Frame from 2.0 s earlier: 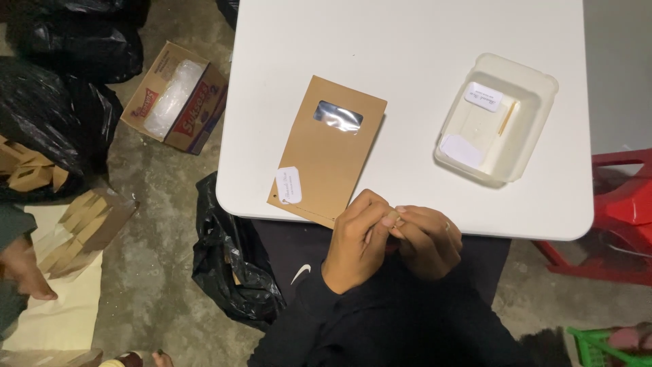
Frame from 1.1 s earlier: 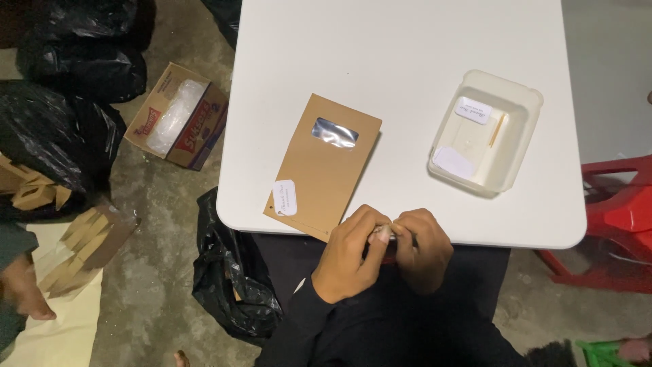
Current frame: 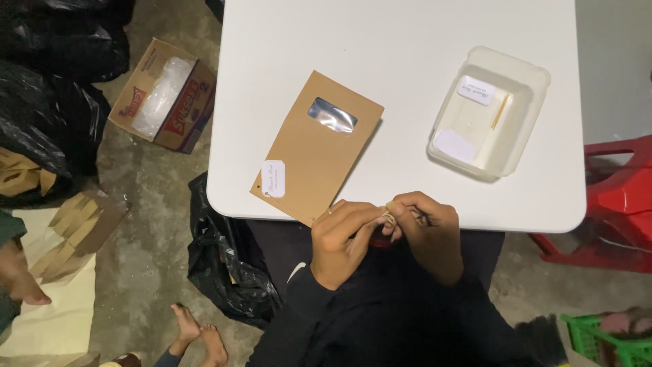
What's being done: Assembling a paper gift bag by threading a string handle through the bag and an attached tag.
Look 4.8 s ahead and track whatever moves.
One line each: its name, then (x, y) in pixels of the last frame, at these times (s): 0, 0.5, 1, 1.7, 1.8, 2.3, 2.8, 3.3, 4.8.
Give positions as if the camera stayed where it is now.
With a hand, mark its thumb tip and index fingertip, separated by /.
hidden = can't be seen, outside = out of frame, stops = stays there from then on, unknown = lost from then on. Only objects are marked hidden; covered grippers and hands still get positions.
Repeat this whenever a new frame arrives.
tan twine handle: (388, 213) (385, 208) (382, 206) (377, 210) (379, 208) (380, 212) (380, 214) (378, 216) (368, 210)
left hand: (382, 213)/(387, 214) (375, 204)/(383, 208) (376, 206)/(383, 208) (377, 211)/(379, 215) (376, 210)/(378, 214) (377, 211)/(381, 217) (375, 209)/(385, 216) (375, 214)/(373, 217) (349, 193)/(349, 203)
right hand: (387, 204)/(383, 211) (395, 204)/(393, 205) (395, 206)/(386, 207) (390, 207)/(386, 206) (387, 212)/(385, 209) (383, 217)/(384, 216) (390, 217)/(387, 221) (388, 214)/(390, 222) (375, 218)/(378, 224)

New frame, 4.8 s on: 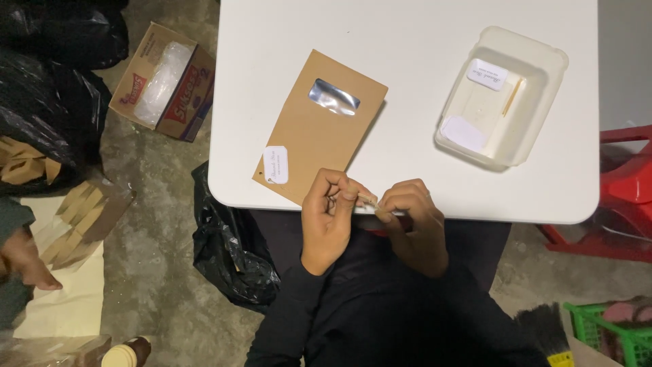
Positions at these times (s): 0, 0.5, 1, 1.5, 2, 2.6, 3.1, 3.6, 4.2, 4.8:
brown paper gift bag with window and white tag: (321, 128) (321, 128) (321, 128) (321, 128) (311, 135) (291, 140) (365, 132) (379, 138) (395, 150) (371, 128)
tan twine handle: (372, 202) (369, 205) (365, 204) (349, 213) (333, 208) (333, 208) (347, 134) (383, 121) (403, 148) (378, 83)
left hand: (352, 184)/(352, 195) (369, 192)/(364, 203) (359, 192)/(356, 204) (314, 192)/(316, 197) (281, 191)/(246, 174) (245, 174)/(225, 160) (356, 147)/(323, 136) (387, 133)/(369, 121) (433, 151)/(433, 117) (336, 81)/(328, 77)
right hand: (379, 211)/(383, 216) (387, 196)/(376, 208) (372, 203)/(375, 229) (386, 197)/(374, 199) (344, 147)/(353, 105) (341, 154)/(374, 101) (377, 179)/(426, 85) (404, 146)/(414, 110) (403, 129)/(419, 117) (388, 142)/(429, 75)

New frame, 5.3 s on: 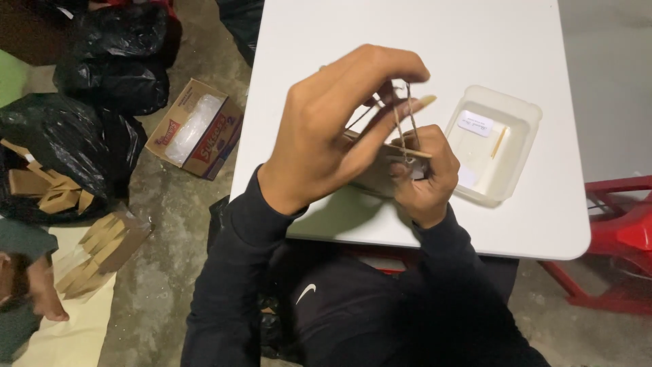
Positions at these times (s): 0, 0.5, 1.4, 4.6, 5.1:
brown paper gift bag with window and white tag: (379, 168) (367, 166) (342, 138) hidden hidden
tan twine handle: (395, 107) (370, 99) (346, 50) hidden hidden
left hand: (410, 95)/(416, 82) (387, 84)/(359, 131) (335, 60)/(346, 66) unknown
right hand: (395, 166)/(404, 151) (390, 163)/(397, 150) (355, 158)/(380, 124) (340, 212)/(345, 187) (340, 215)/(346, 194)

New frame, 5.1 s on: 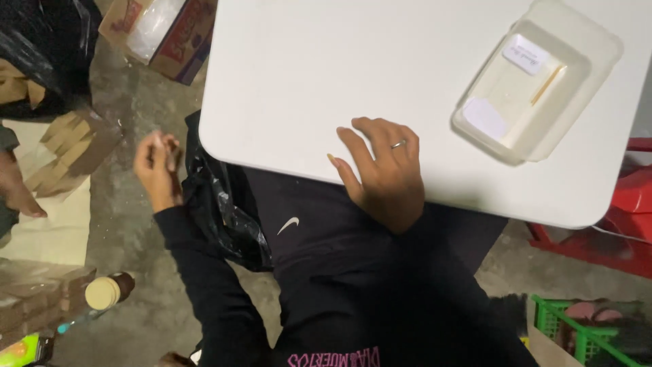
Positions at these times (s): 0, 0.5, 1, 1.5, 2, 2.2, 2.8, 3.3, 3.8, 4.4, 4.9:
black plastic bag of gift bags: (224, 204) (224, 204) (224, 204) (224, 204) (201, 197) (209, 203) (230, 208) (231, 203) (227, 208) (218, 226) (207, 207)
left hand: (157, 138)/(163, 132) (249, 222)/(243, 227) (251, 213)/(246, 213) (245, 196)/(243, 193) (253, 199)/(244, 193) (267, 216)/(262, 210) (246, 220)/(260, 217) (256, 221)/(247, 226) (230, 220)/(231, 225) (184, 234)/(172, 226) (149, 228)/(125, 196)
right hand: (330, 156)/(340, 131) (319, 153)/(328, 131) (315, 152)/(326, 131) (312, 156)/(324, 134) (279, 224)/(255, 215) (283, 220)/(256, 205) (289, 209)/(270, 206) (290, 208)/(271, 205) (272, 230)/(256, 222) (271, 241)/(263, 225) (273, 239)/(262, 225)

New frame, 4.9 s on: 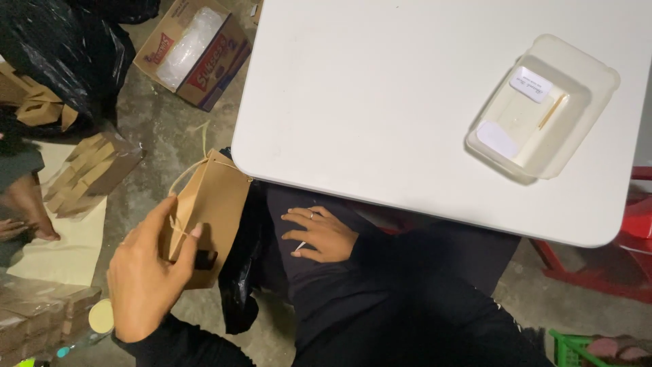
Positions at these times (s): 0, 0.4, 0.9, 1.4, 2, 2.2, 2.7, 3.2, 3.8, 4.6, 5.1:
brown paper gift bag with window: (209, 216) (154, 187) (313, 257) (382, 163) (366, 132) (364, 130) (354, 118) (347, 110) stops
tan twine handle: (188, 171) (79, 135) (330, 208) (462, 165) (432, 182) (435, 178) (383, 217) (460, 208) (432, 193) (430, 171) (427, 175)
left hand: (191, 231)/(170, 201) (134, 226)/(91, 198) (285, 248)/(297, 207) (373, 175)/(363, 156) (398, 186)/(393, 185) (391, 189)/(388, 193) (363, 168)/(368, 185) (359, 165)/(359, 178) (429, 246)/(442, 220) (397, 174)/(398, 183) (398, 175)/(397, 182)
right hand: (295, 253)/(284, 239) (297, 254)/(285, 240) (387, 228)/(355, 221) (413, 205)/(398, 227) (383, 212)/(382, 218) (403, 201)/(414, 178) (387, 254)/(394, 255) (577, 226)/(556, 244) (429, 234)/(436, 233) (522, 146)/(525, 151) (493, 139)/(513, 127)

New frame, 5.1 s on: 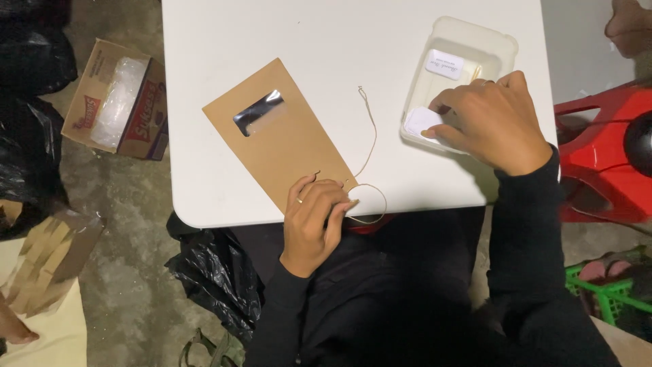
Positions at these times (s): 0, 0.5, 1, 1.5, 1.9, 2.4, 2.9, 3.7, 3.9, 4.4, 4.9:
tan twine handle: (373, 188) (373, 188) (370, 190) (364, 199) (362, 222) (361, 224) (360, 225) (358, 226) (357, 225) (354, 226) (350, 222)
white thank-you tag: (422, 123) (424, 126) (441, 109) (385, 192) (361, 191) (361, 190) (361, 190) (358, 192) (357, 193) (353, 190) (347, 195)
left hand: (345, 196)/(347, 203) (345, 196)/(347, 202) (341, 197)/(345, 203) (337, 197)/(348, 201) (346, 202)/(349, 204) (347, 203)/(349, 203) (346, 203)/(348, 205) (347, 207)/(343, 201) (349, 210)/(343, 198) (349, 211)/(349, 205) (347, 216)/(345, 217)
right hand: (429, 130)/(443, 114) (430, 122)/(435, 122) (448, 114)/(433, 100) (387, 186)/(373, 188) (362, 188)/(348, 189) (363, 188)/(348, 188) (362, 193)/(347, 190) (364, 193)/(348, 192) (362, 196)/(346, 192) (361, 198)/(348, 191) (357, 225)/(339, 187)

